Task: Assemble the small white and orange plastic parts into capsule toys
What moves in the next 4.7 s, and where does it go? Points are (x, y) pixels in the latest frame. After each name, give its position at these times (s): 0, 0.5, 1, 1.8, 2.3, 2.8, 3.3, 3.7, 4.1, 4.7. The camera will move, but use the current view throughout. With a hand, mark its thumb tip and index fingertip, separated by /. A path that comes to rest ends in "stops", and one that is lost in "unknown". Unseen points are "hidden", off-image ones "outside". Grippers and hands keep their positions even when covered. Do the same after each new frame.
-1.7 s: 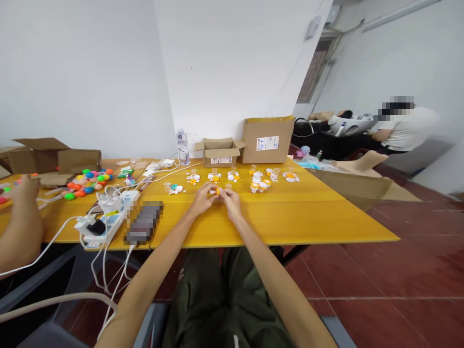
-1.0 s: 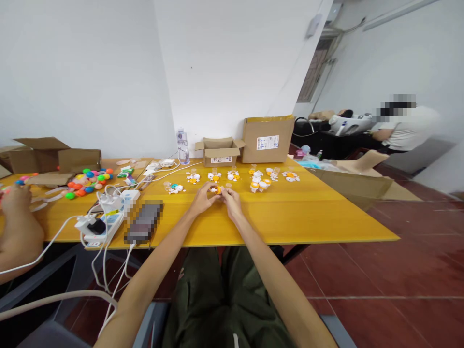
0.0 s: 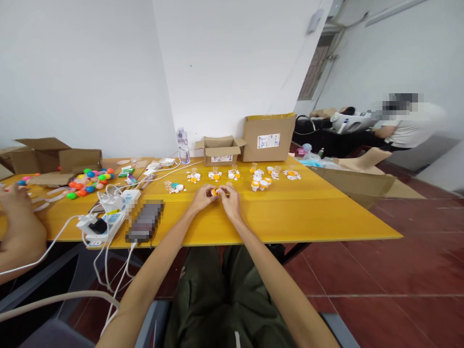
clear plastic capsule cup: (229, 185) (229, 185) (229, 185) (229, 185) (229, 185) (226, 190) (223, 193) stops
right hand: (217, 189)/(215, 191) (218, 190)/(216, 193) (217, 192)/(214, 192) (218, 190)/(214, 192) (228, 189)/(223, 182) (223, 191)/(224, 185) (218, 195)/(219, 190) stops

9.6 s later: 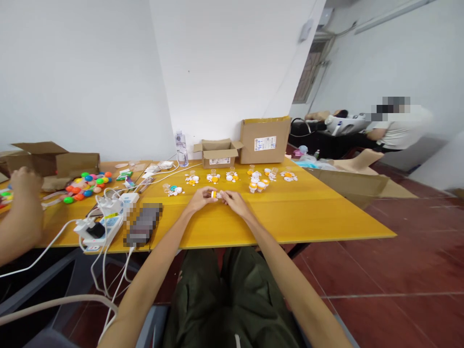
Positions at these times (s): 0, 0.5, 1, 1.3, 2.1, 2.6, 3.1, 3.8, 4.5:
left hand: (218, 201)/(217, 192) (218, 201)/(216, 192) (218, 200)/(216, 192) (218, 200)/(216, 192) (219, 200)/(216, 192) (216, 190)/(215, 192) (217, 194)/(215, 192) (217, 198)/(215, 191) (217, 192)/(217, 195)

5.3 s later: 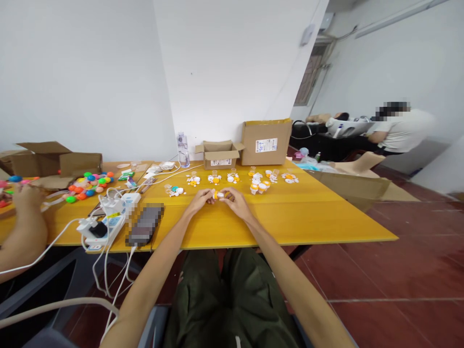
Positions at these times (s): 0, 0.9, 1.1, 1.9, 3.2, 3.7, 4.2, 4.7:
white and orange capsule toy: (218, 195) (219, 195) (218, 196) (215, 195) (222, 198) (273, 192) (270, 189) hidden
clear plastic capsule cup: (221, 195) (222, 195) (221, 195) (216, 198) (223, 200) (273, 194) (270, 191) hidden
left hand: (217, 190)/(215, 199) (220, 198)/(217, 195) (221, 202)/(218, 197) stops
right hand: (219, 199)/(218, 196) (219, 195)/(218, 197) (219, 195)/(218, 195) (214, 205)/(216, 204) (222, 203)/(218, 198) (269, 196)/(267, 188) (264, 196)/(267, 183) (247, 187)/(252, 175)

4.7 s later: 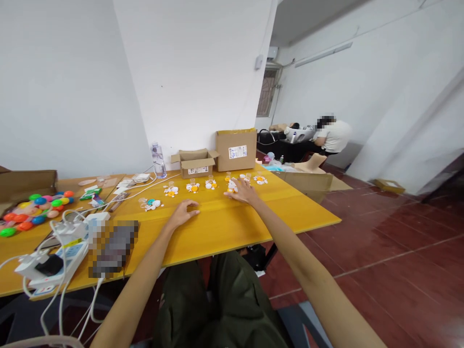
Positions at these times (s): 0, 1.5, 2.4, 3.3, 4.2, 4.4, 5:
white and orange capsule toy: hidden hidden hidden hidden (248, 199) (249, 198) (219, 215)
clear plastic capsule cup: hidden hidden hidden hidden (248, 201) (249, 200) (221, 214)
left hand: (200, 212)/(198, 208) (199, 211)/(199, 208) (198, 211)/(199, 208) (199, 213)/(200, 209) (200, 215)/(202, 209) (201, 215)/(202, 210) (211, 220)/(212, 212)
right hand: (225, 194)/(229, 181) (226, 198)/(225, 192) (225, 197)/(226, 193) (224, 197)/(226, 192) (244, 205)/(244, 195) (245, 201)/(245, 195) (217, 218)/(222, 212)

